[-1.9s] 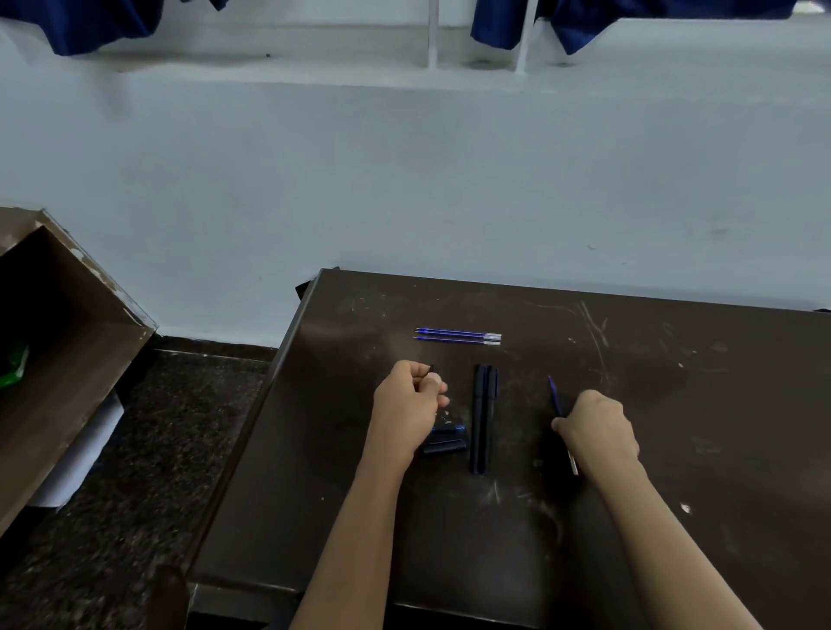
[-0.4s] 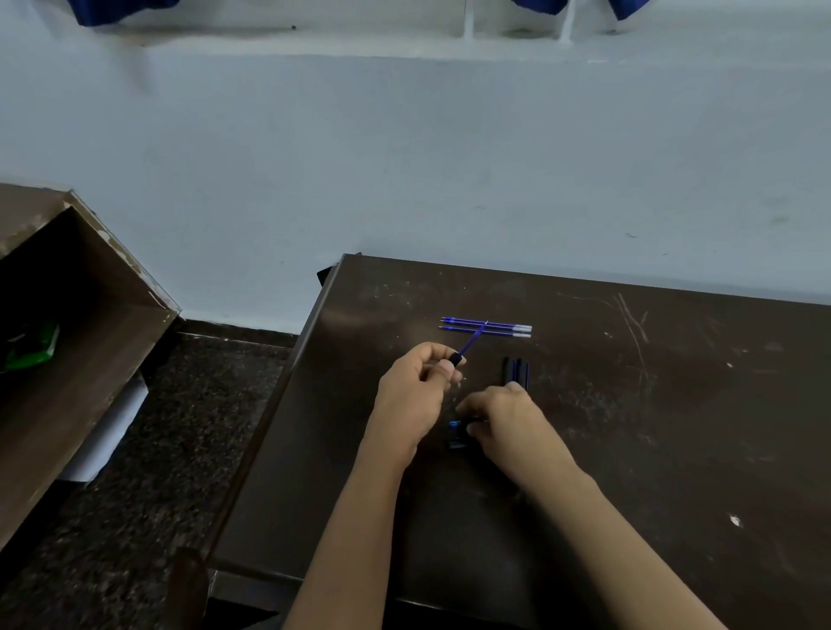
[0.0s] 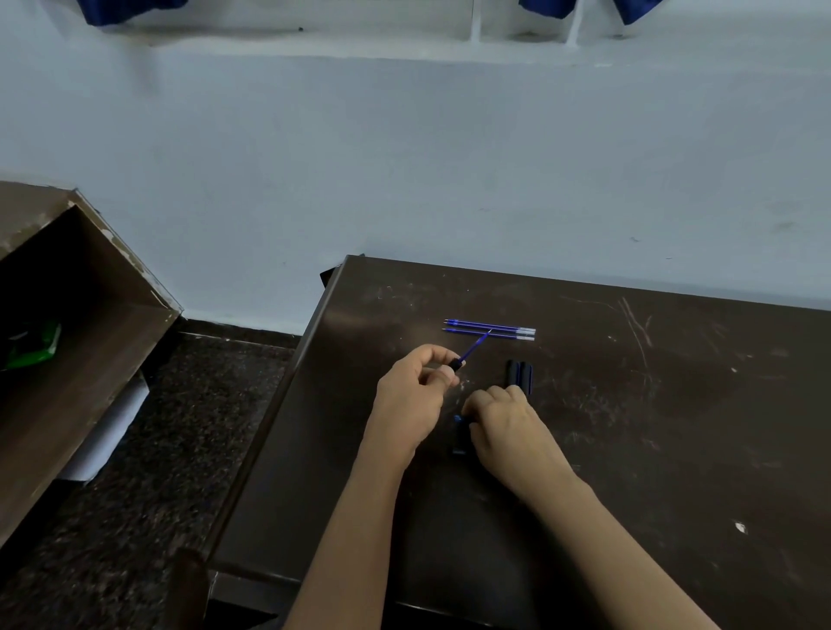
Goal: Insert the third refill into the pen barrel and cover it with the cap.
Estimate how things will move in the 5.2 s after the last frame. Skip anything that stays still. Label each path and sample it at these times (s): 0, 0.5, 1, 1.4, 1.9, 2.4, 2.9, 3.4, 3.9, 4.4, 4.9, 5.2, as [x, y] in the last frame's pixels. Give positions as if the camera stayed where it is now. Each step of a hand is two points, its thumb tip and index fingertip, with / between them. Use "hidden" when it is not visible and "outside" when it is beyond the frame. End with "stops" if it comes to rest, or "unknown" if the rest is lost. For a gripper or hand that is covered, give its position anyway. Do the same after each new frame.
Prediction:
blue ink refill: [474, 347] [483, 358] [483, 364] [487, 360] [484, 365] hidden hidden hidden hidden hidden hidden hidden
dark pen barrel: [454, 366] [461, 372] [466, 376] [463, 375] [464, 377] [473, 380] [476, 375] [465, 385] [478, 384] [466, 381] [479, 368] [482, 378]
pen grip section with blue tip: [461, 420] [533, 335] [514, 344] [534, 335] [519, 341] [510, 352] [509, 352] [508, 352] [508, 351] [502, 353] [494, 343] [501, 356]
left hand: [446, 371]/[460, 360] [456, 375]/[473, 367] [463, 378]/[479, 371] [460, 376]/[475, 367] [455, 365]/[475, 372] [463, 368]/[481, 389] [469, 369]/[479, 379] [484, 383]/[475, 374] [476, 365]/[491, 384] [485, 379]/[481, 374] [477, 365]/[496, 377] [484, 382]/[503, 384]
right hand: [470, 412]/[462, 399] [531, 336]/[540, 321] [511, 346]/[515, 329] [529, 334]/[541, 323] [517, 346]/[517, 328] [507, 355]/[506, 339] [502, 356]/[499, 345] [502, 354]/[501, 345] [500, 354]/[497, 347] [494, 357]/[491, 353] [498, 355]/[484, 349] [500, 355]/[488, 345]

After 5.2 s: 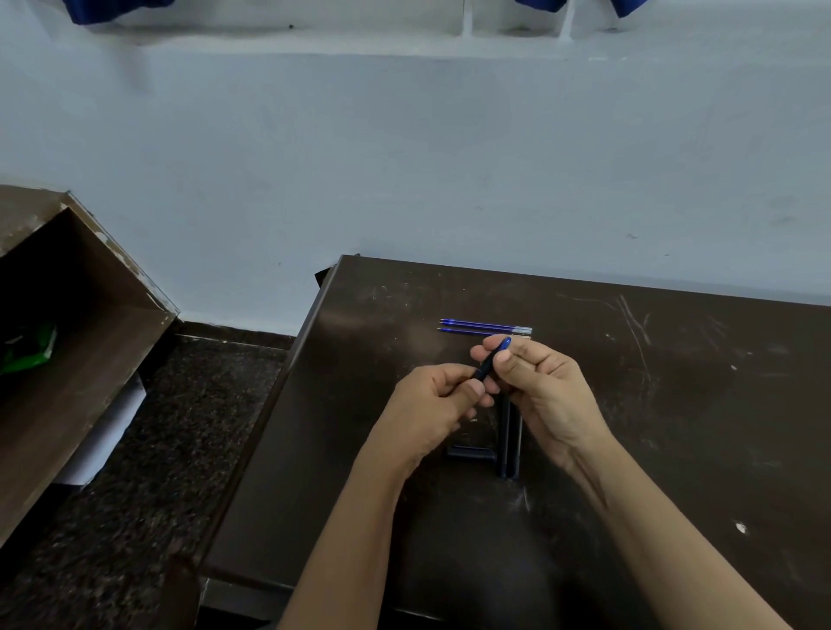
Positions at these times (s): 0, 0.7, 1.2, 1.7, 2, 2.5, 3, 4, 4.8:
dark pen barrel: [476, 378] [431, 376] [429, 377] [467, 386] [465, 390] [472, 393] [490, 397] hidden hidden
pen grip section with blue tip: [495, 356] [456, 359] [461, 364] hidden hidden hidden hidden hidden hidden
dark pen cap: [471, 453] [471, 453] [515, 365] [500, 379] [492, 388] [500, 375] [493, 377] [495, 365] [437, 361]
dark capped pen: [504, 425] [504, 425] [504, 425] [504, 425] [504, 425] [504, 425] [504, 425] [507, 391] [446, 377]
dark capped pen: [515, 426] [515, 426] [515, 426] [515, 426] [515, 426] [515, 426] [525, 392] [520, 370] [459, 361]
left hand: [478, 382]/[498, 385] [437, 374]/[444, 363] [435, 371]/[445, 358] [466, 382]/[472, 368] [466, 384]/[469, 377] [468, 390]/[467, 381] [489, 403]/[479, 388] [492, 385]/[488, 357] [429, 379]/[425, 354]
right hand: [494, 355]/[482, 344] [461, 450]/[459, 406] [510, 372]/[508, 361] [501, 385]/[488, 369] [493, 387]/[480, 383] [517, 368]/[518, 338] [517, 405]/[532, 367] [509, 411]/[518, 376] [447, 401]/[456, 359]

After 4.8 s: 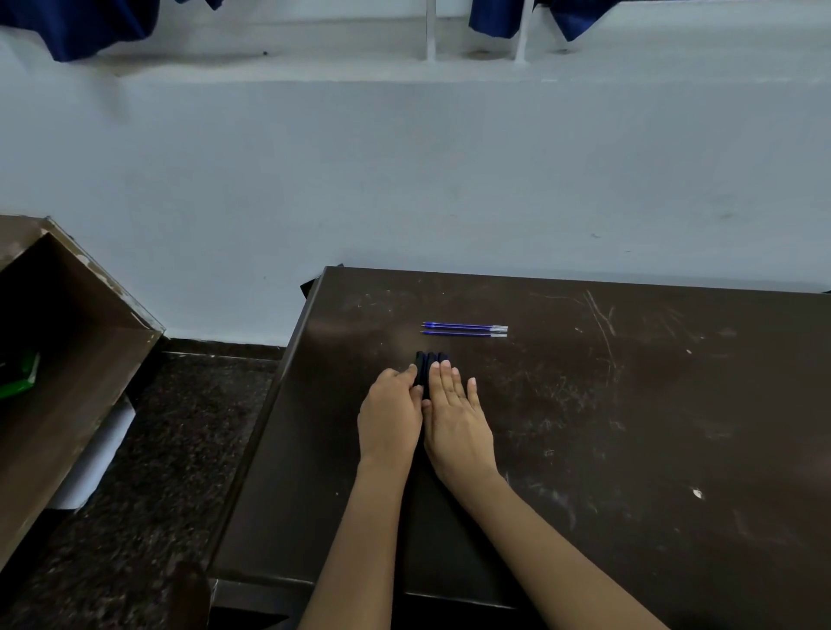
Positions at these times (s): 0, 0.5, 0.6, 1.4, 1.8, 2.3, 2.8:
dark capped pen: [430, 377] [428, 405] stops
dark capped pen: [441, 361] [437, 405] stops
bunch of blue refills: [464, 330] [464, 330] [464, 330] [481, 341] [568, 391] [625, 408] [618, 397]
left hand: [415, 380]/[410, 356] [411, 369]/[405, 349] [410, 364]/[406, 344] [422, 353]/[418, 335] [449, 365]/[447, 348] [596, 437]/[603, 397] [607, 430]/[615, 385]
right hand: [431, 399]/[439, 360] [450, 379]/[460, 343] [467, 358]/[473, 322] [491, 342]/[483, 335] [581, 403]/[574, 393] [637, 421]/[635, 413] [632, 406]/[623, 406]

